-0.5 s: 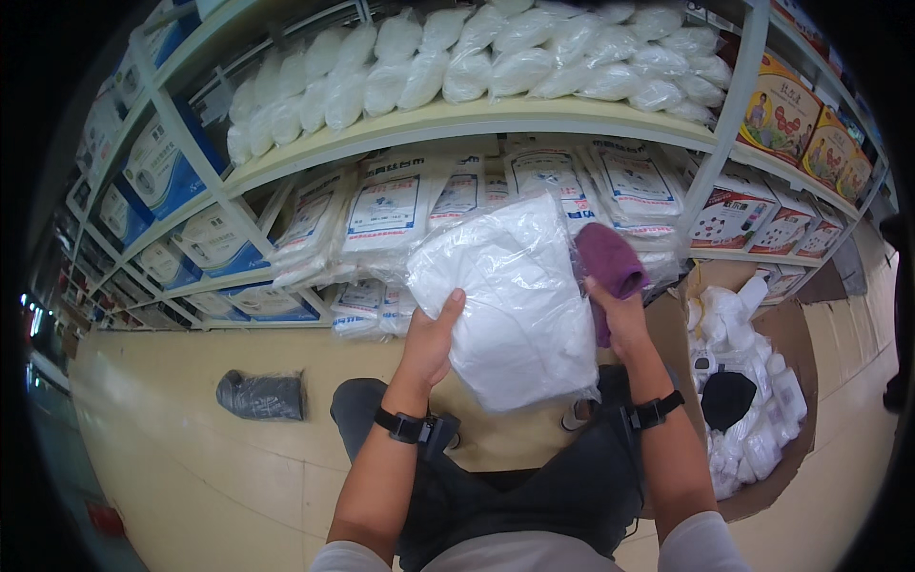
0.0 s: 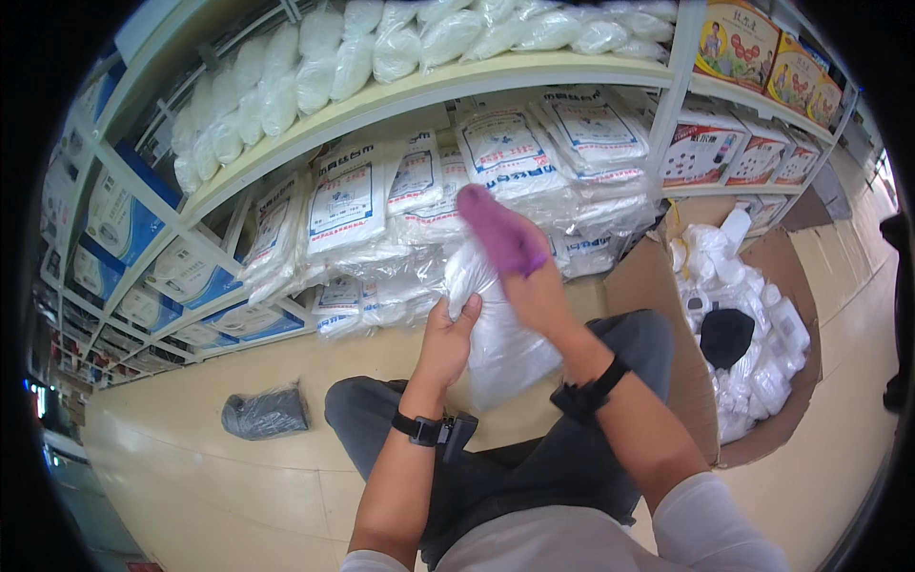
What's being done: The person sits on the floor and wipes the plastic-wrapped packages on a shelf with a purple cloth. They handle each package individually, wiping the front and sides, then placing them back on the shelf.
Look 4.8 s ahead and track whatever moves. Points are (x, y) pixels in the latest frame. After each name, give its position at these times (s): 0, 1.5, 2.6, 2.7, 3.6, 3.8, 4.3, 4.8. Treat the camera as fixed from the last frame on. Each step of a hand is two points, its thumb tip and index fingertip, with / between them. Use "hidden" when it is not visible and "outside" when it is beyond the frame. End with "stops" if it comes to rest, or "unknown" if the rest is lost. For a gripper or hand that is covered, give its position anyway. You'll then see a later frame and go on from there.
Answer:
white plastic-wrapped tablecloth package: (497, 332) (487, 278) (468, 323) (469, 306) (465, 273) (447, 273) (452, 293) (478, 248)
purple cloth: (500, 232) (541, 244) (491, 281) (511, 289) (482, 305) (471, 312) (521, 284) (568, 213)
left hand: (477, 301)/(478, 285) (462, 283)/(464, 288) (440, 313)/(464, 301) (429, 307)/(456, 294) (439, 290)/(466, 294) (412, 275)/(444, 273) (398, 267)/(438, 266) (446, 278)/(456, 277)
right hand: (494, 269)/(500, 221) (532, 254)/(543, 234) (494, 303)/(495, 274) (501, 296)/(504, 281) (477, 343)/(454, 314) (480, 346)/(451, 318) (501, 284)/(501, 278) (547, 234)/(551, 219)

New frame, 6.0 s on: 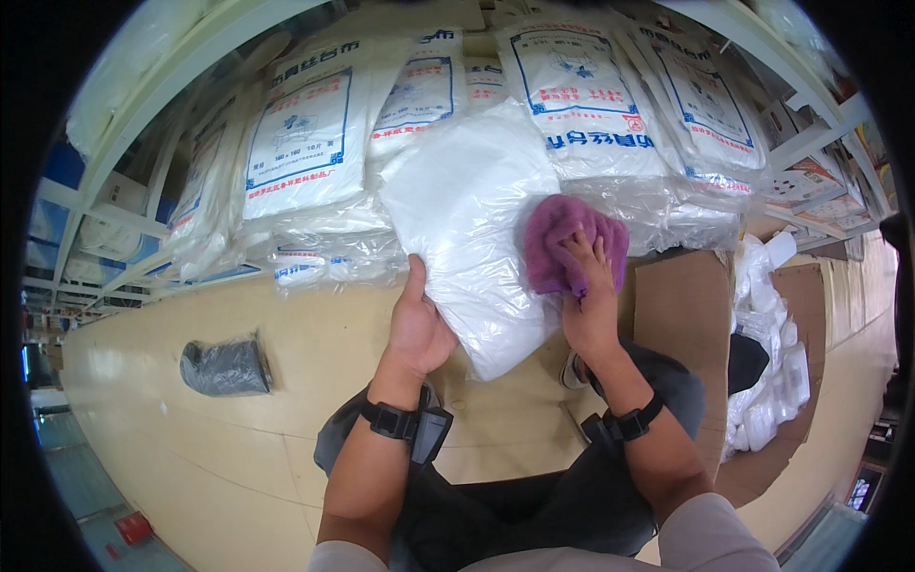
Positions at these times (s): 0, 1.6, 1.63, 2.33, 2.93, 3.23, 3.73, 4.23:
white plastic-wrapped tablecloth package: (475, 236) (460, 219) (460, 218) (484, 253) (526, 357) (469, 307) (504, 351) (524, 349)
purple cloth: (572, 243) (576, 248) (571, 257) (599, 263) (538, 337) (506, 334) (594, 283) (605, 278)
left hand: (413, 255)/(467, 248) (465, 284)/(467, 268) (465, 284)/(468, 268) (473, 327)/(472, 303) (492, 335)/(493, 348) (466, 319)/(473, 321) (453, 313)/(474, 323) (485, 348)/(481, 333)
right hand: (558, 296)/(553, 247) (561, 305)/(552, 264) (561, 305)/(556, 263) (598, 259)/(574, 259) (535, 370)/(541, 338) (504, 363)/(509, 333) (597, 276)/(585, 274) (578, 283)/(578, 276)

